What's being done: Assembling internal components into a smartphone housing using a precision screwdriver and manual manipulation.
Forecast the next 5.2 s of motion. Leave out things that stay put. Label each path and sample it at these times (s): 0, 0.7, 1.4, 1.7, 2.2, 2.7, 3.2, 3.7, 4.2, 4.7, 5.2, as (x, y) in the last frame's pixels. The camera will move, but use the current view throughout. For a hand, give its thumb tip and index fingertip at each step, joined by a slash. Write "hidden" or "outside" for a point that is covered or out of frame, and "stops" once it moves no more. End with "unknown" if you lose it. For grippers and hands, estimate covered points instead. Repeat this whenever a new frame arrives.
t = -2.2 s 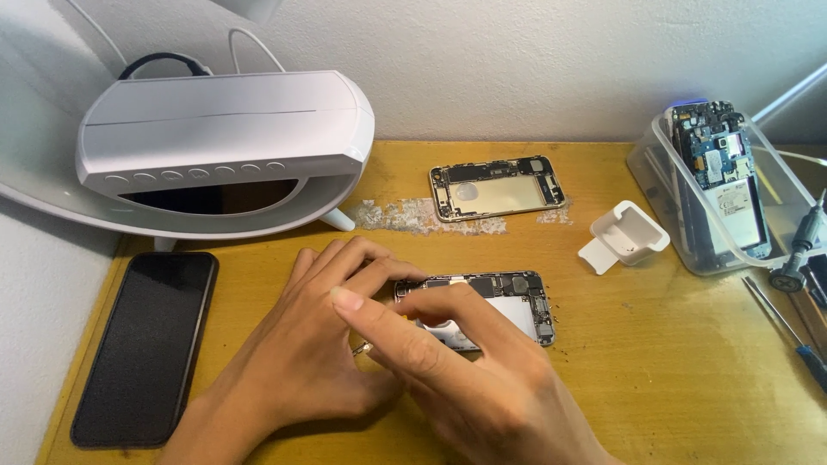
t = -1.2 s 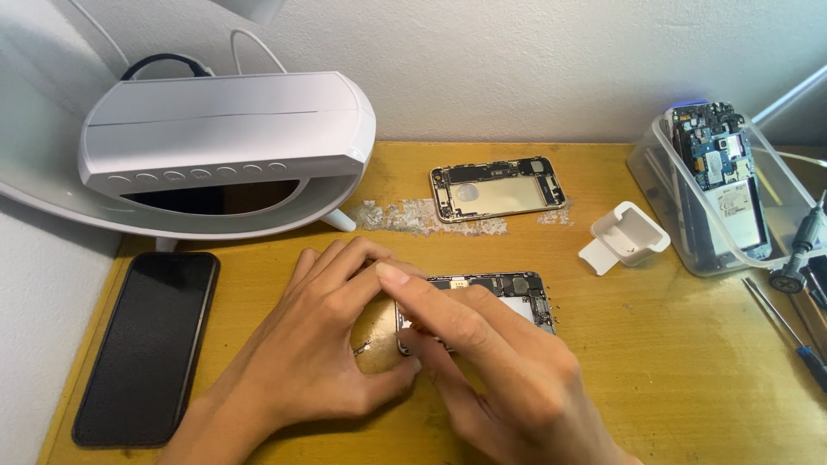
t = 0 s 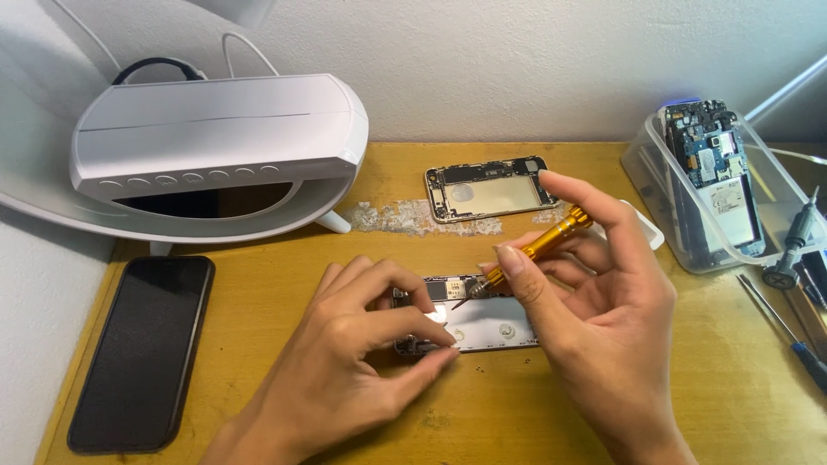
gold precision screwdriver: (527, 254) (536, 250) (522, 255) (441, 307) (442, 311) (437, 314) (418, 329) (418, 318) (418, 306) (410, 305) (406, 316)
left hand: (458, 355)/(448, 347) (482, 379)/(469, 366) (457, 376)/(432, 319) (431, 361)/(414, 266) (425, 358)/(414, 267) (423, 360)/(413, 267) (412, 357)/(413, 277) (385, 361)/(409, 267) (413, 355)/(411, 274) (407, 345)/(409, 275) (419, 358)/(412, 276)
right hand: (500, 260)/(546, 178) (510, 255)/(555, 175) (488, 269)/(535, 189) (417, 318)/(432, 258) (416, 320)/(430, 264) (414, 323)/(423, 268) (397, 322)/(401, 277) (378, 342)/(349, 290) (408, 334)/(365, 284) (409, 332)/(366, 292) (405, 327)/(386, 293)

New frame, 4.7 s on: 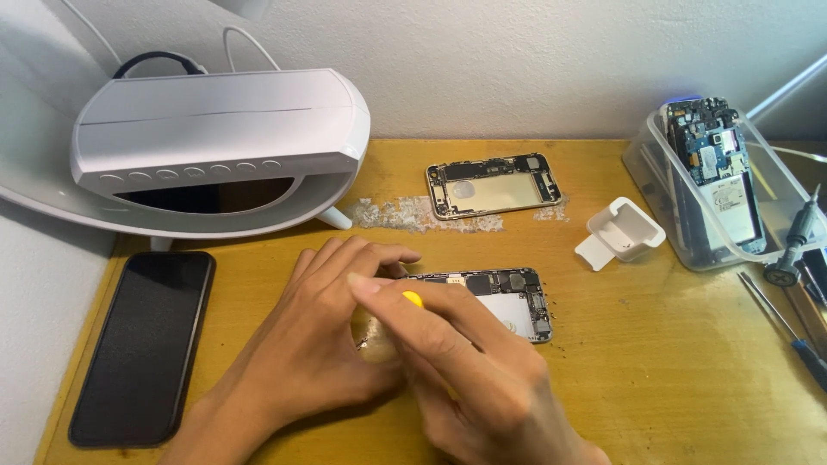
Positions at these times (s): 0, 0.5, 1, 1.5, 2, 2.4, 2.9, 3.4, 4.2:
gold precision screwdriver: (412, 301) (408, 312) (404, 323) (406, 310) (416, 314) (448, 295) (506, 261) (524, 252) (544, 242)
left hand: (408, 341)/(411, 272) (421, 355)/(413, 272) (409, 352)/(425, 267) (419, 351)/(412, 269) (417, 350)/(415, 276) (431, 351)/(420, 268) (443, 337)/(433, 311) (448, 332)/(441, 328) (483, 382)/(458, 360)
right hand: (411, 327)/(368, 287) (408, 323)/(388, 288) (361, 332)/(373, 327) (379, 327)/(384, 329) (394, 319)/(403, 272) (412, 309)/(436, 253) (490, 257)/(537, 190) (506, 246)/(553, 183) (528, 235)/(579, 176)

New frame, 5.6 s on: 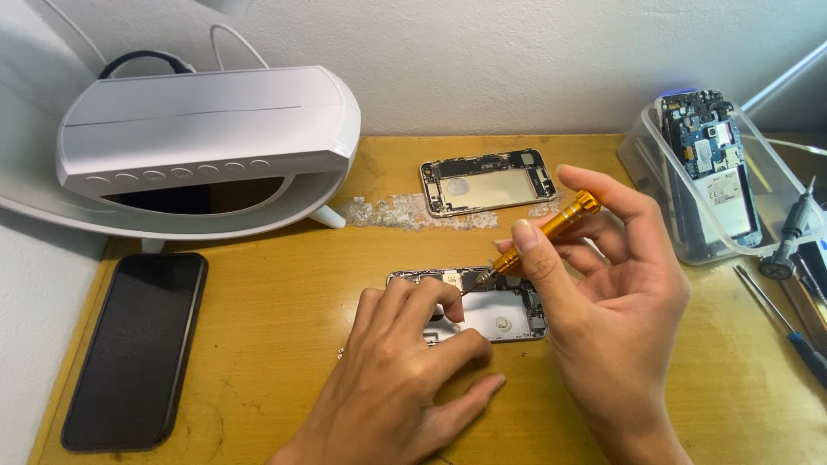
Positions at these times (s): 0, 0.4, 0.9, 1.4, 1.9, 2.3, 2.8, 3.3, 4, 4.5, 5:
gold precision screwdriver: (534, 243) (533, 242) (511, 247) (436, 271) (441, 269) (441, 271) (440, 272) (440, 273) hidden hidden (391, 240)
left hand: (499, 379)/(476, 354) (498, 380)/(470, 357) (444, 370)/(409, 284) (415, 360)/(394, 260) (418, 359)/(403, 276) (418, 360)/(403, 277) (419, 360)/(402, 277) (419, 360)/(399, 279) (412, 352)/(402, 272) (414, 355)/(404, 275) (418, 355)/(391, 287)
right hand: (519, 231)/(564, 175) (519, 230)/(564, 176) (479, 256)/(535, 189) (420, 280)/(441, 233) (421, 282)/(443, 233) (419, 283)/(440, 236) (421, 284)/(438, 237) (417, 284)/(437, 238) (374, 276)/(351, 212) (371, 261)/(359, 220) (396, 248)/(384, 206)

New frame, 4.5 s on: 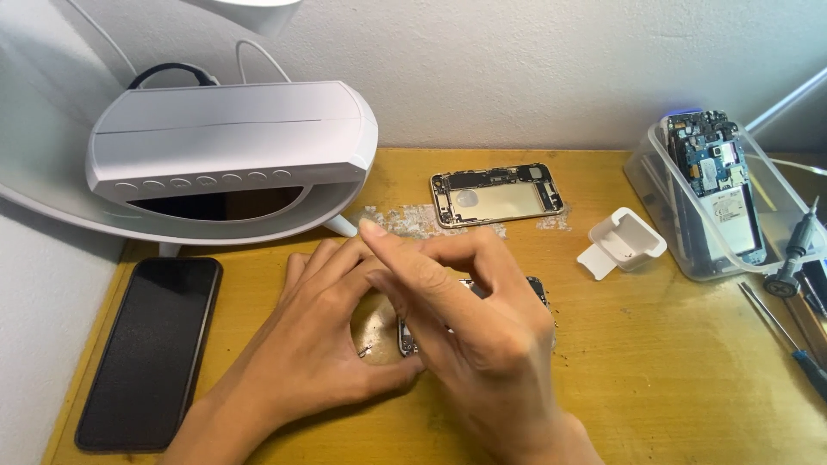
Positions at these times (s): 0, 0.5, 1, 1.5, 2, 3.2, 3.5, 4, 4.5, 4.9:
gold precision screwdriver: hidden (406, 249) (404, 251) (402, 252) (400, 254) (429, 256) (427, 256) stops
left hand: (422, 363)/(414, 283) (426, 363)/(401, 295) (420, 366)/(418, 265) (422, 363)/(420, 271) (418, 359)/(406, 298) (428, 365)/(412, 286) (427, 367)/(410, 285) (429, 366)/(410, 286) (429, 366)/(410, 286) (430, 364)/(404, 291)
right hand: (386, 269)/(377, 229) (411, 256)/(400, 216) (393, 271)/(381, 241) (393, 273)/(380, 248) (404, 267)/(398, 223) (422, 262)/(428, 217) (422, 262)/(428, 220) (420, 261)/(428, 223) (420, 261)/(428, 223) (412, 264)/(416, 235)

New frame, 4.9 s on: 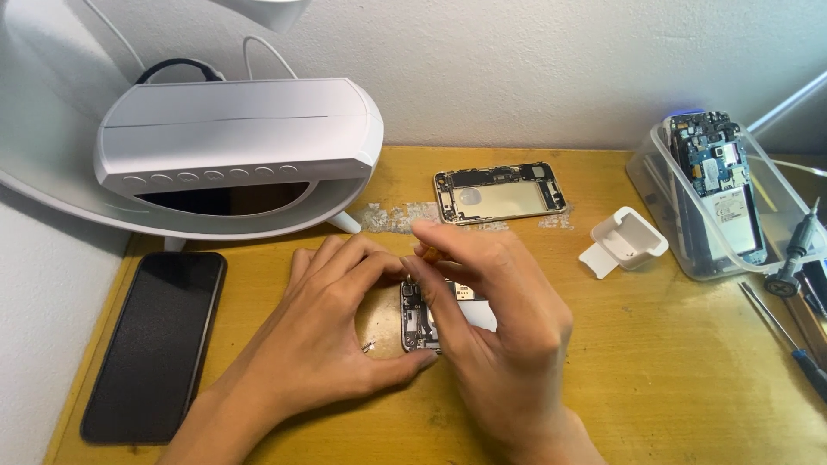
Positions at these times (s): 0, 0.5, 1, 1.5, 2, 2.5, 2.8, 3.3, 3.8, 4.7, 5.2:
gold precision screwdriver: (428, 256) (431, 255) (428, 258) (425, 262) (422, 265) hidden hidden hidden (419, 257) (450, 248) (451, 248)
left hand: (431, 360)/(406, 288) (430, 361)/(410, 286) (431, 359)/(414, 290) (432, 360)/(407, 291) (425, 358)/(414, 284) (428, 357)/(409, 296) (426, 357)/(414, 283) (431, 361)/(412, 284) (423, 357)/(415, 286) (425, 337)/(408, 283) (425, 338)/(408, 283)
right hand: (416, 260)/(421, 231) (421, 257)/(429, 229) (403, 260)/(411, 235) (413, 257)/(405, 241) (434, 251)/(424, 219) (402, 259)/(404, 231) (418, 254)/(410, 225) (418, 259)/(403, 228) (416, 261)/(404, 217) (442, 249)/(457, 204) (443, 250)/(462, 206)

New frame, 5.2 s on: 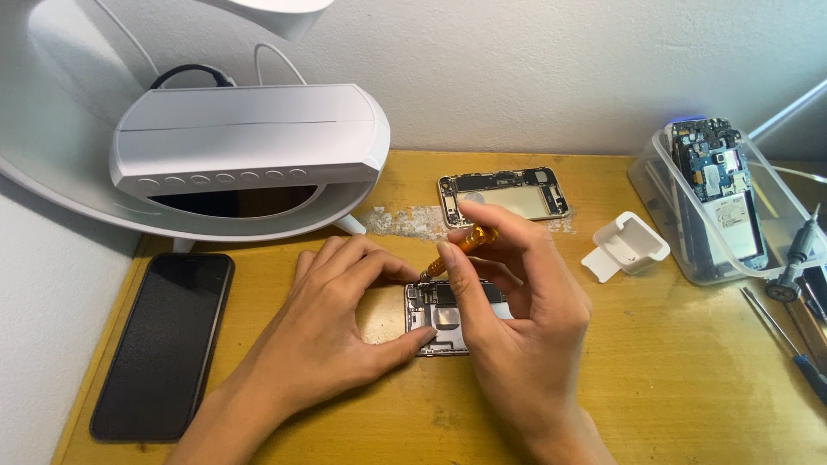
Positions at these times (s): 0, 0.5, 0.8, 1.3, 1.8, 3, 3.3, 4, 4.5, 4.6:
gold precision screwdriver: (456, 251) (437, 260) (440, 245) (456, 252) (466, 247) (474, 278) (469, 302) (469, 309) stops
left hand: (430, 339)/(413, 285) (431, 339)/(413, 287) (433, 338)/(416, 284) (430, 336)/(414, 285) (406, 290)/(400, 284) (420, 332)/(412, 283) stops
right hand: (449, 252)/(467, 209) (438, 258)/(437, 219) (426, 268)/(405, 237) (456, 256)/(462, 211) (468, 243)/(493, 201) (441, 293)/(450, 231) (441, 317)/(436, 280) (446, 316)/(433, 299) stops

